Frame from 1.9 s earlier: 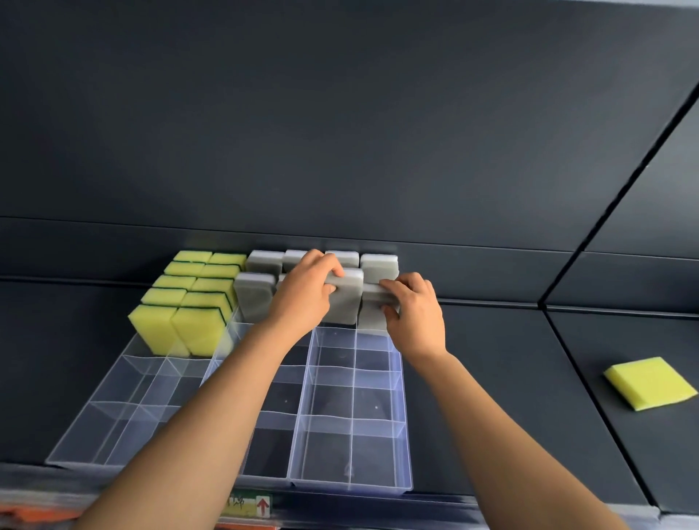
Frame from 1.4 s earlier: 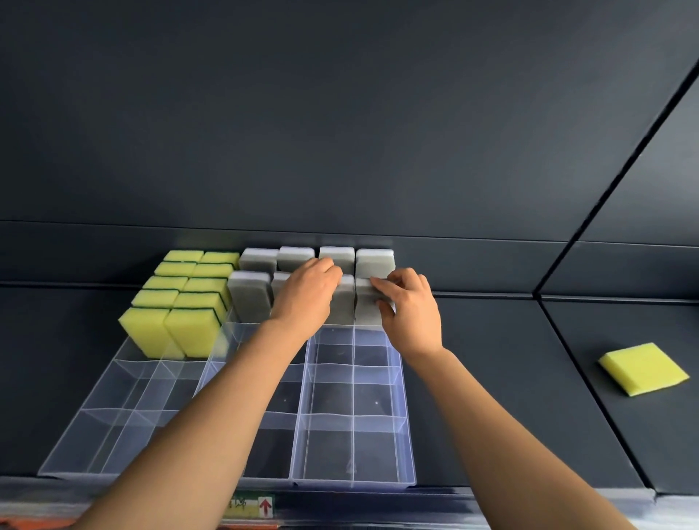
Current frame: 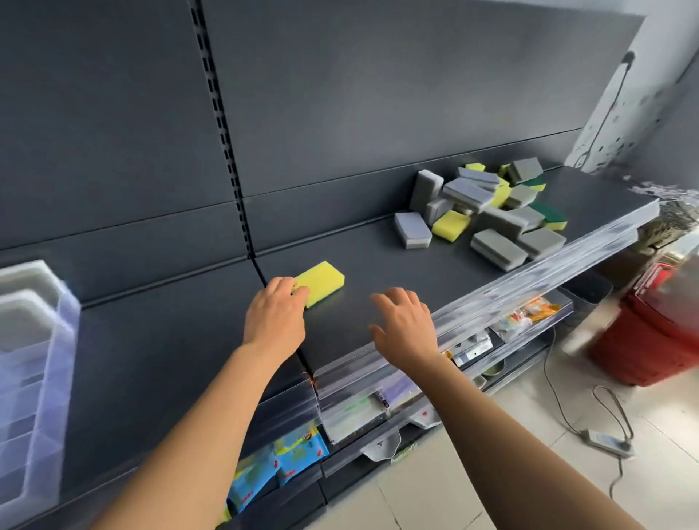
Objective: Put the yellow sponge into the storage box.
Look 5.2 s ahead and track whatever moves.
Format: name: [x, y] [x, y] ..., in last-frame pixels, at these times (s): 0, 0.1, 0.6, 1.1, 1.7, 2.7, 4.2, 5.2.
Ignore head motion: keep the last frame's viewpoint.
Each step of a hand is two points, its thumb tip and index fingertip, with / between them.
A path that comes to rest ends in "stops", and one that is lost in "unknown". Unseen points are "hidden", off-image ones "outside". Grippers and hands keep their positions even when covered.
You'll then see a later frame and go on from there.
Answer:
yellow sponge: [319, 283] [319, 283] [376, 261] [383, 272] [387, 276] [261, 372] outside outside
yellow sponge: [450, 225] [450, 225] [450, 225] [450, 224] [436, 267] [290, 317] outside outside
left hand: [295, 309]/[304, 291] [310, 300]/[317, 282] [381, 269]/[368, 235] [396, 245]/[385, 242] [395, 271]/[384, 259] [228, 366]/[233, 359] outside outside
right hand: [370, 321]/[371, 290] [388, 312]/[391, 284] [441, 258]/[444, 239] [450, 250]/[448, 227] [424, 272]/[428, 253] [283, 298]/[275, 281] outside outside

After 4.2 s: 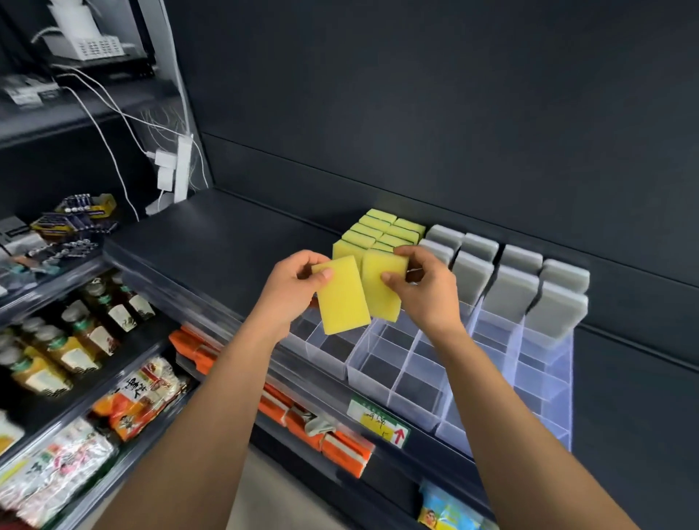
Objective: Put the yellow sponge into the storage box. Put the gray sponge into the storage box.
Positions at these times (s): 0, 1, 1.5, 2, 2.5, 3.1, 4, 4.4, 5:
yellow sponge: [341, 294] [336, 246] [339, 255] [345, 268] [345, 278] [332, 271] stops
yellow sponge: [383, 284] [362, 262] [353, 272] [356, 271] [350, 272] hidden hidden hidden hidden
left hand: [326, 269]/[333, 265] [329, 227]/[332, 216] [331, 240]/[337, 233] [335, 250]/[343, 249] [337, 269]/[343, 262] [384, 285]/[399, 258] outside outside outside
right hand: [384, 272]/[394, 251] [381, 268]/[386, 256] [368, 278]/[378, 274] [373, 280]/[380, 268] [370, 283]/[377, 269] [422, 318]/[447, 291] outside outside outside

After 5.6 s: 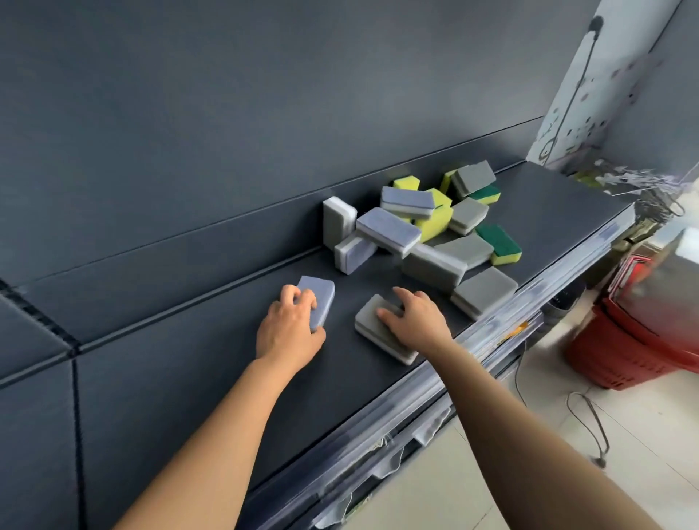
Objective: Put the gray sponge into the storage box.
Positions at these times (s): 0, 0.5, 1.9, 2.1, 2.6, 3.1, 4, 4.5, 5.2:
gray sponge: [315, 301] [274, 334] outside hidden hidden hidden outside hidden hidden
gray sponge: [384, 329] [352, 357] outside outside hidden outside outside outside outside
left hand: [317, 325]/[309, 308] [260, 315]/[254, 321] unknown
right hand: [380, 307]/[394, 287] [342, 323]/[340, 324] outside outside outside outside outside outside outside

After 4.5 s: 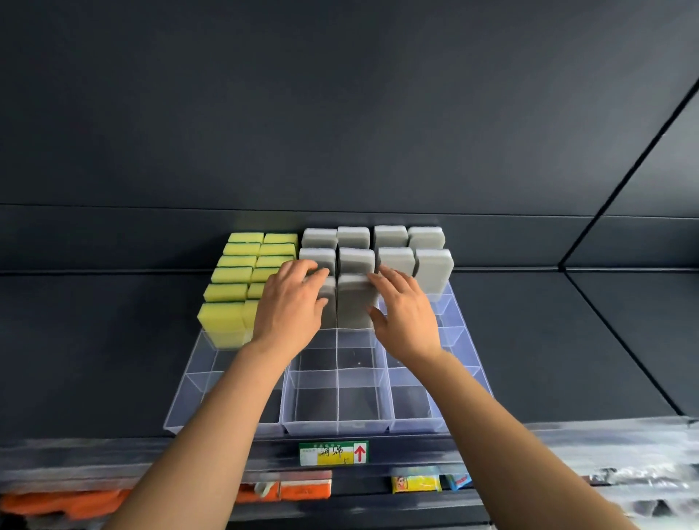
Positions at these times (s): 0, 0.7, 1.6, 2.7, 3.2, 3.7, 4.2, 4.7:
gray sponge: [325, 302] [308, 298] stops
gray sponge: [355, 301] [335, 289] stops
gray sponge: outside outside outside outside outside outside outside [687, 373]
left hand: [324, 296]/[324, 265] [488, 326]/[501, 294] outside outside outside outside outside outside
right hand: [373, 306]/[372, 273] [554, 361]/[571, 326] outside outside outside outside outside outside

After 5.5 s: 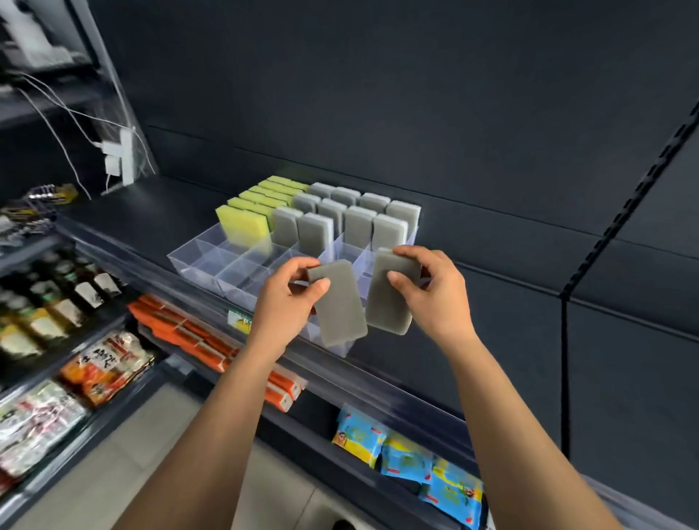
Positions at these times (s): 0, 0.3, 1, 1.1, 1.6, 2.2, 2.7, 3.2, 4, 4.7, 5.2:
gray sponge: [337, 302] [315, 247] [328, 213] [330, 213] [338, 225] [343, 236] [343, 243] [344, 237] stops
gray sponge: [392, 291] [363, 242] [367, 234] [366, 242] [366, 252] [368, 253] [367, 253] [379, 253] stops
left hand: [326, 279]/[324, 265] [308, 232]/[304, 216] [325, 212]/[326, 194] [326, 211]/[328, 194] [335, 222]/[342, 208] [336, 233]/[341, 221] [335, 243]/[342, 226] [361, 264]/[374, 245] [622, 422]/[654, 419] outside outside
right hand: [391, 274]/[392, 249] [364, 231]/[365, 209] [374, 234]/[374, 215] [375, 239]/[375, 222] [377, 256]/[377, 240] [378, 256]/[377, 234] [377, 259]/[380, 235] [405, 285]/[427, 257] outside outside outside

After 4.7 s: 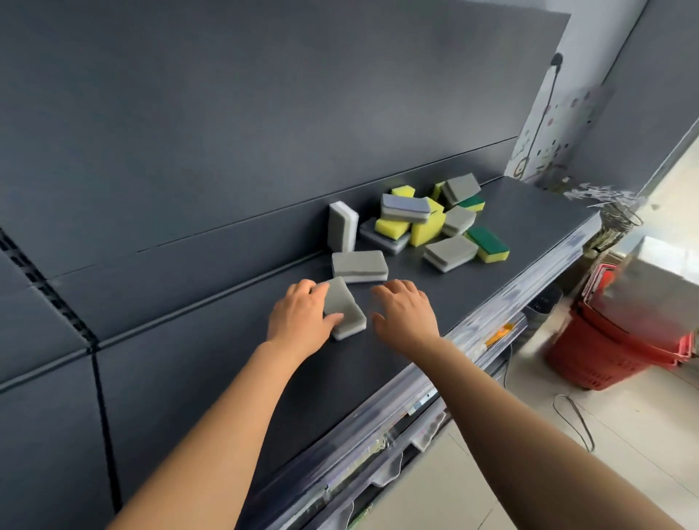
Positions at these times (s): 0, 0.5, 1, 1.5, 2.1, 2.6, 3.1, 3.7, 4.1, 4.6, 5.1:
gray sponge: [342, 307] [335, 306] [332, 319] [256, 375] outside hidden hidden hidden hidden hidden hidden
gray sponge: [359, 266] [351, 272] [368, 305] [307, 322] outside hidden hidden hidden hidden hidden hidden
left hand: [341, 311]/[325, 281] [340, 305]/[314, 284] [328, 312]/[313, 297] [223, 361]/[222, 351] outside unknown
right hand: [374, 311]/[374, 287] [347, 271]/[355, 255] [346, 298]/[351, 272] [300, 299]/[294, 274] outside unknown

